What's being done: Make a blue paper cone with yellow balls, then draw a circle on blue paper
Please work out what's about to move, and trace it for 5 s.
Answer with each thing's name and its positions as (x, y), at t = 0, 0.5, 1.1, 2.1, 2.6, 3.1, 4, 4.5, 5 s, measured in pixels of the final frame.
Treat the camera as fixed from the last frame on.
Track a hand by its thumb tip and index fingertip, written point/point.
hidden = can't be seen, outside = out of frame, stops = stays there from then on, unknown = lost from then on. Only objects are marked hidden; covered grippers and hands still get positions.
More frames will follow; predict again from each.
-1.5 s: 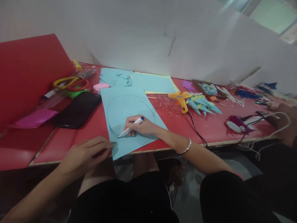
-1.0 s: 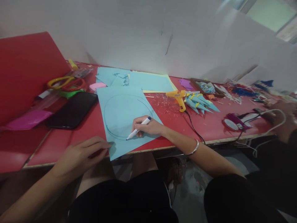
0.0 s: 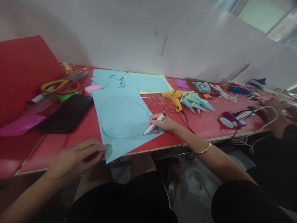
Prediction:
white marker with blue end: (155, 124) (160, 118) (160, 111) (161, 106) (160, 104) (155, 98) (155, 102) (157, 107) (156, 115)
left hand: (102, 153)/(107, 148) (102, 153)/(106, 149) (102, 152)/(107, 149) (101, 152)/(105, 149) (131, 116)/(132, 117) (137, 112)/(139, 111) stops
right hand: (150, 123)/(150, 128) (156, 117)/(156, 121) (158, 109)/(157, 114) (157, 103)/(155, 105) (151, 101)/(152, 104) (147, 101)/(152, 104) (148, 107)/(153, 109) (148, 113)/(155, 115) (148, 119)/(155, 122)

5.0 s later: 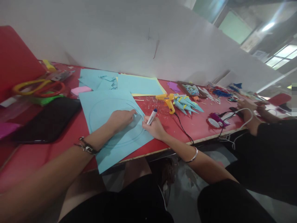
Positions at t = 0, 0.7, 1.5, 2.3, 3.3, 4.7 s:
white marker with blue end: (151, 118) (134, 153) (143, 131) (140, 132) (168, 99) (147, 102)
right hand: (143, 123)/(150, 126) (113, 160)/(126, 162) (127, 135)/(137, 136) (129, 136)/(139, 139) (154, 100)/(160, 110) (142, 104)/(147, 106)

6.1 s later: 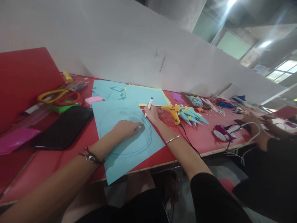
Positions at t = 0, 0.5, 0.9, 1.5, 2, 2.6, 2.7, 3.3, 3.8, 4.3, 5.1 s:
white marker with blue end: (149, 107) (145, 103) (139, 100) (152, 110) (145, 114) (145, 116) (145, 116) (149, 110) (146, 112) (147, 110) (143, 85)
left hand: (137, 128)/(141, 125) (137, 128)/(141, 125) (136, 128)/(141, 125) (136, 128)/(141, 126) (136, 128)/(140, 127) (135, 135)/(137, 136) (134, 137)/(138, 136) (132, 136)/(139, 136) (134, 133)/(135, 136) (133, 125)/(137, 126) (91, 114)/(87, 104)
right hand: (146, 108)/(146, 111) (142, 105)/(142, 108) (137, 102)/(138, 105) (146, 107)/(143, 107) (142, 114)/(139, 112) (142, 116)/(140, 113) (142, 116)/(140, 112) (144, 108)/(143, 107) (141, 113)/(144, 109) (141, 108)/(144, 107) (121, 82)/(119, 85)

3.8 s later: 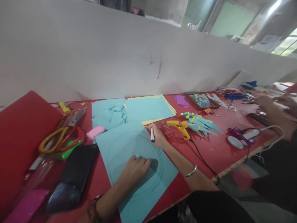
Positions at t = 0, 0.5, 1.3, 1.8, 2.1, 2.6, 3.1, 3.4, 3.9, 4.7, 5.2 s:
white marker with blue end: (153, 134) (154, 135) (151, 150) (159, 161) (162, 165) (141, 158) (137, 162) (136, 163) (145, 155) (162, 143) (135, 148)
blue paper sheet with drawn circle: (135, 166) (134, 165) (135, 177) (146, 178) (142, 179) stops
left hand: (144, 162)/(147, 164) (143, 162)/(147, 161) (98, 161)/(90, 147) (104, 175)/(111, 168) (107, 169)/(108, 174) (115, 158)/(116, 153) stops
right hand: (147, 136)/(150, 130) (147, 135)/(150, 132) (124, 159)/(123, 154) unknown

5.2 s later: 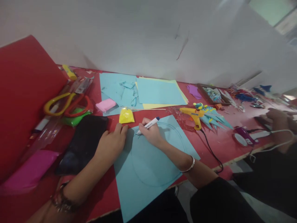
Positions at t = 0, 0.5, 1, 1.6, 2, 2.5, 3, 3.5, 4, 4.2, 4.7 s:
white marker with blue end: (148, 126) (153, 124) (167, 118) (151, 129) (143, 136) (154, 129) (168, 123) (181, 121) (157, 136) (148, 142) (150, 141)
right hand: (139, 124)/(146, 129) (144, 123)/(150, 127) (160, 116)/(165, 121) (142, 127)/(148, 132) (134, 135)/(141, 139) (146, 128)/(152, 132) (162, 121)/(167, 126) (174, 118)/(177, 124) (146, 135)/(147, 137) (137, 141)/(140, 146) (142, 139)/(148, 146)

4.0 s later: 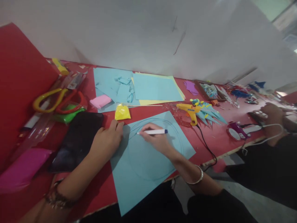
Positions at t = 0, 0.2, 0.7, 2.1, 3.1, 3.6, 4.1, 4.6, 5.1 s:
white marker with blue end: (153, 132) (144, 139) (147, 138) (156, 140) (162, 135) (182, 126) (167, 138) (145, 153) (161, 141)
right hand: (142, 131)/(144, 134) (133, 138)/(136, 143) (138, 136)/(144, 142) (148, 136)/(151, 142) (153, 132)/(158, 138) (176, 122)/(178, 128) (158, 135)/(160, 141) (134, 151)/(141, 156) (152, 139)/(158, 144)

